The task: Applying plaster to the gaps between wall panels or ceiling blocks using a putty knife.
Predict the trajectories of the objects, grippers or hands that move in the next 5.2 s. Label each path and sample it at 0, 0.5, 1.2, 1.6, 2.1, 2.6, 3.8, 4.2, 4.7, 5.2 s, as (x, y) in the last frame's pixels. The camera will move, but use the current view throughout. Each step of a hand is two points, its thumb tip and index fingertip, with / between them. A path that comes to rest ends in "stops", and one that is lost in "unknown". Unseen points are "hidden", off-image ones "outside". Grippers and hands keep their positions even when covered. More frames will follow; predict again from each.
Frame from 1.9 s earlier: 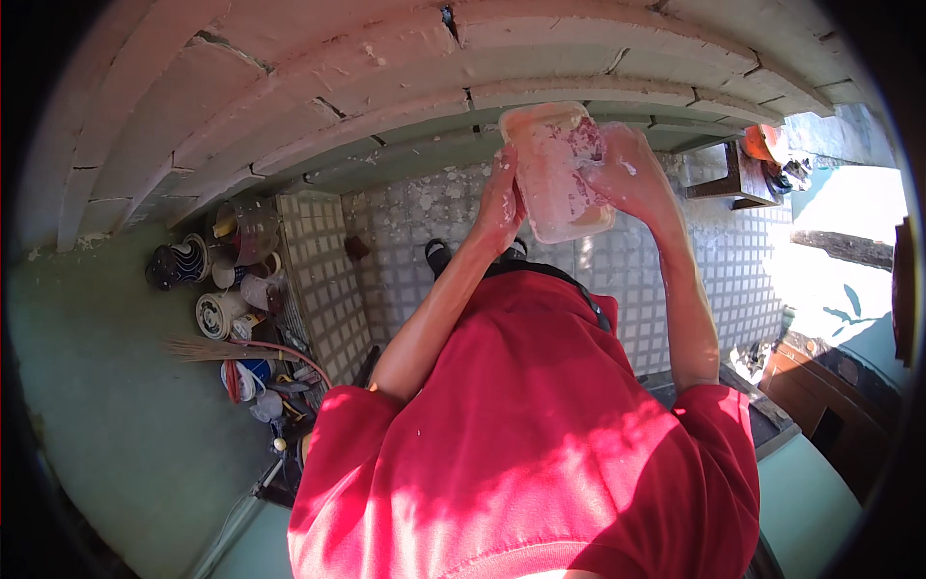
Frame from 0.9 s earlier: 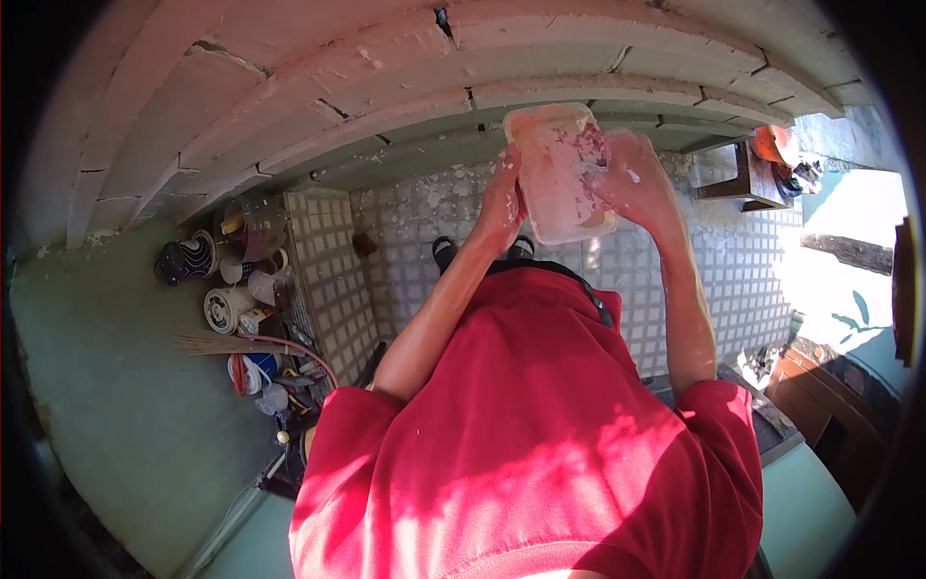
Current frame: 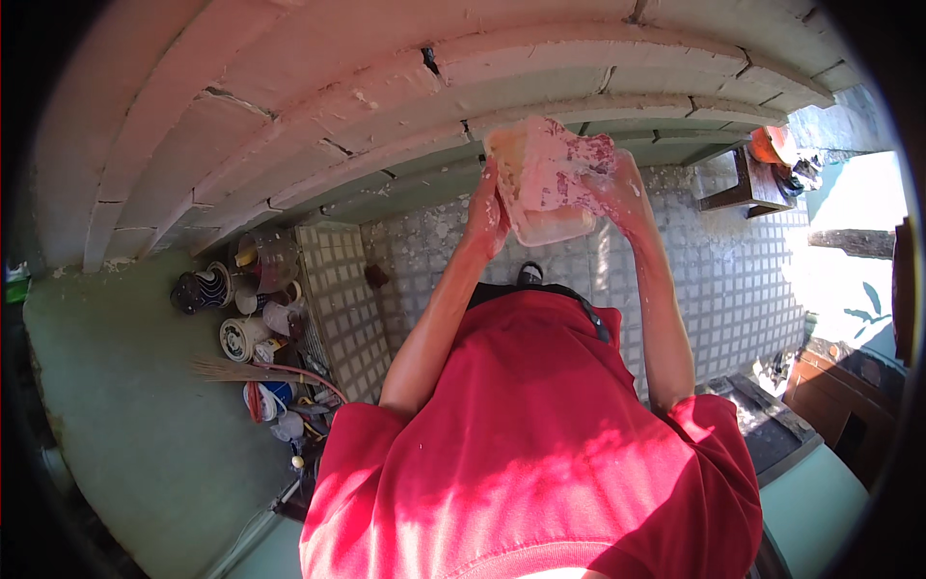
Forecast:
rectangular plastic plaster tub: (538, 184) (517, 159) (510, 150) (488, 152) (458, 173) (467, 181) (470, 201) (476, 203) (484, 203) (473, 206)
plaster-coated putty knife: (561, 164) (576, 125) (566, 123) (530, 101) (494, 93) (490, 75) (612, 80) (626, 56) (627, 89) (591, 100)
left hand: (487, 160)/(504, 160) (465, 148)/(488, 139) (465, 138)/(486, 130) (449, 150)/(461, 136) (423, 176)/(437, 161) (422, 183)/(438, 170) (423, 204)/(436, 186) (426, 208)/(443, 193) (437, 203)/(451, 187) (428, 208)/(441, 193)
right hand: (580, 180)/(576, 154) (586, 152)/(575, 123) (577, 146)/(571, 124) (534, 106)/(532, 91) (490, 95)/(495, 89) (493, 73)/(493, 61) (617, 75)/(609, 70) (640, 58)/(627, 55) (638, 110)/(631, 87) (602, 116)/(597, 96)

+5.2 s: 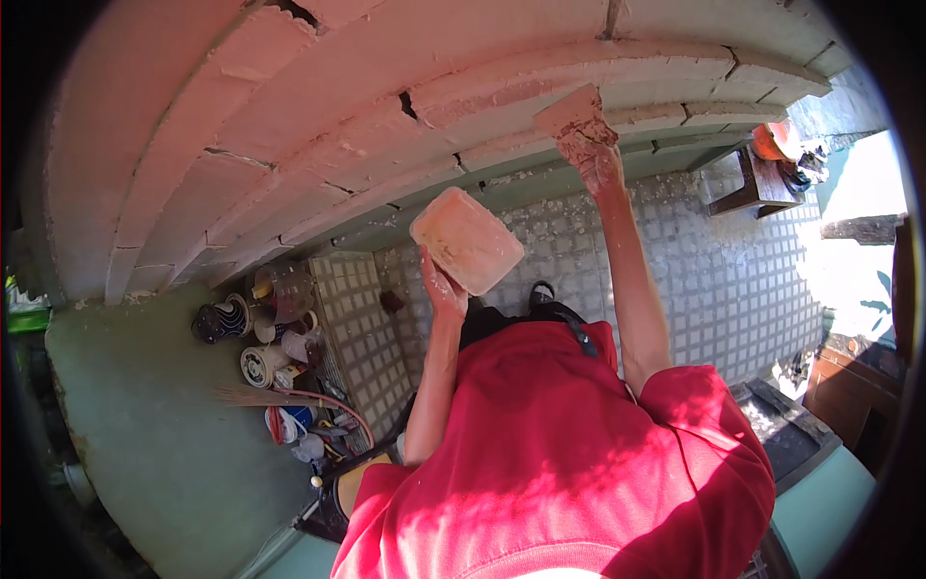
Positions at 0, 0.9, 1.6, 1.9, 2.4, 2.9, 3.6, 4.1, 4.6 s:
rectangular plastic plaster tub: (467, 240) (429, 269) (414, 292) (408, 293) (390, 294) (379, 290) hidden hidden (368, 295)
plaster-coated putty knife: (577, 123) (486, 103) (486, 104) (457, 120) (457, 123) (470, 129) (475, 136) (519, 126) (432, 117)
left hand: (423, 246)/(436, 229) (387, 279)/(400, 257) (373, 303)/(385, 280) (365, 306)/(378, 282) (349, 305)/(363, 282) (338, 300)/(353, 277) unknown
right hand: (589, 140)/(584, 118) (490, 137)/(487, 104) (487, 143)/(486, 105) (469, 155)/(462, 113) (467, 156)/(461, 121) (469, 152)/(471, 127) (468, 149)/(480, 124) (511, 144)/(522, 121) (431, 157)/(439, 118)

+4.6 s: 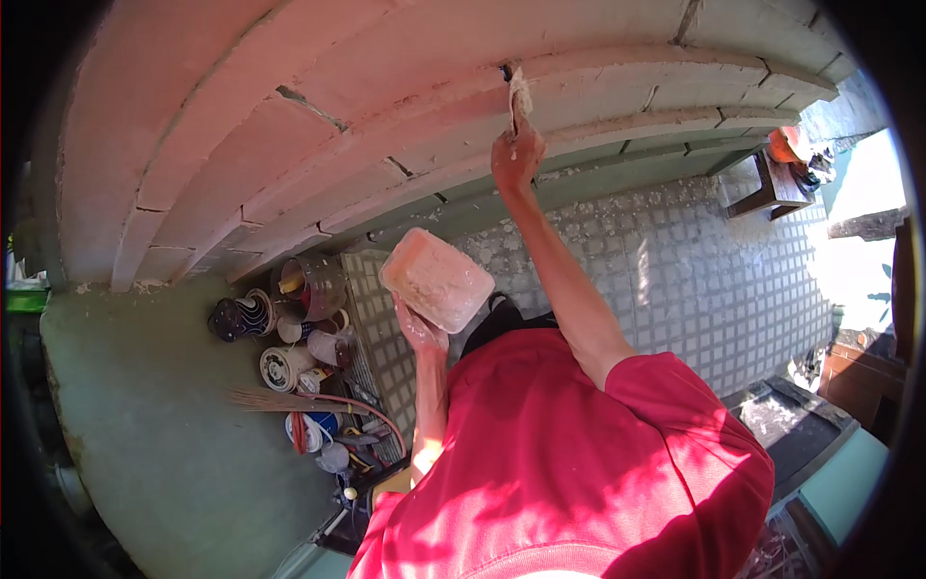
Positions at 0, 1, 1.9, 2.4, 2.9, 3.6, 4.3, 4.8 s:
rectangular plastic plaster tub: (437, 279) (463, 289) (473, 279) (478, 274) (474, 276) (470, 279) (475, 289) (479, 297)
plaster-coated putty knife: (519, 97) (539, 97) (624, 87) (610, 98) (551, 105) (522, 89) (551, 90) (529, 86)
left hand: (394, 293)/(405, 270) (421, 302)/(430, 277) (427, 291)/(438, 266) (434, 287)/(442, 262) unknown
right hand: (517, 136)/(525, 99) (537, 118)/(538, 87) (616, 110)/(626, 83) (609, 119)/(610, 92) (550, 142)/(553, 102) (520, 125)/(518, 84) (551, 132)/(549, 91) (519, 122)/(524, 83)

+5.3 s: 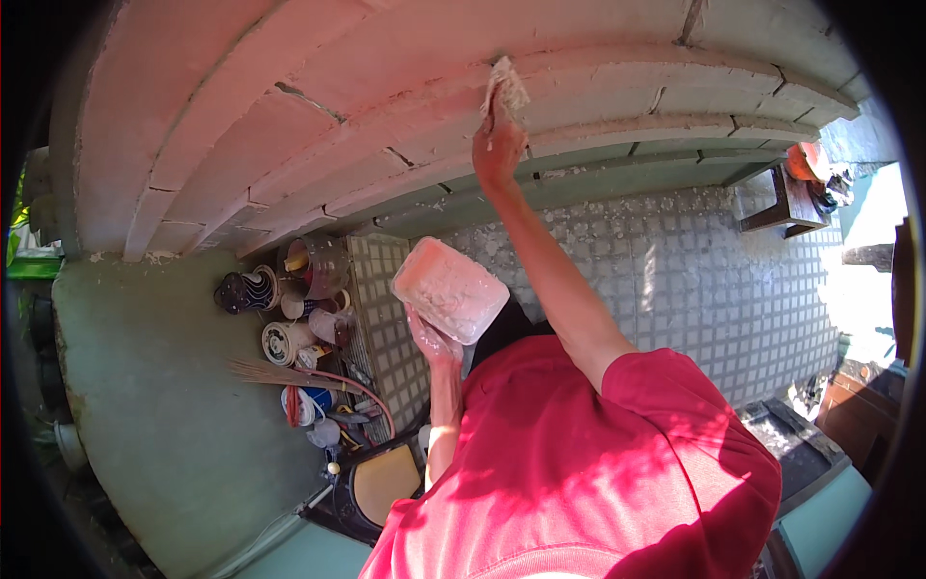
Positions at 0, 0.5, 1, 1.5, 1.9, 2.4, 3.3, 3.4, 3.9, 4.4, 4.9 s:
rectangular plastic plaster tub: (448, 291) (436, 291) (441, 291) (445, 291) (464, 287) (474, 284) (491, 239) (493, 234) (492, 233) (504, 233) (516, 233)
plaster-coated putty knife: (502, 88) (479, 94) (501, 110) (542, 95) (568, 117) (548, 132) (644, 92) (611, 96) (607, 81) (596, 88) (630, 89)
right hand: (492, 116)/(500, 84) (483, 126)/(484, 90) (506, 136)/(508, 103) (524, 125)/(529, 89) (552, 137)/(557, 116) (546, 154)/(544, 143) (641, 116)/(641, 90) (617, 119)/(612, 93) (613, 110)/(618, 76) (601, 111)/(606, 75) (637, 112)/(645, 82)

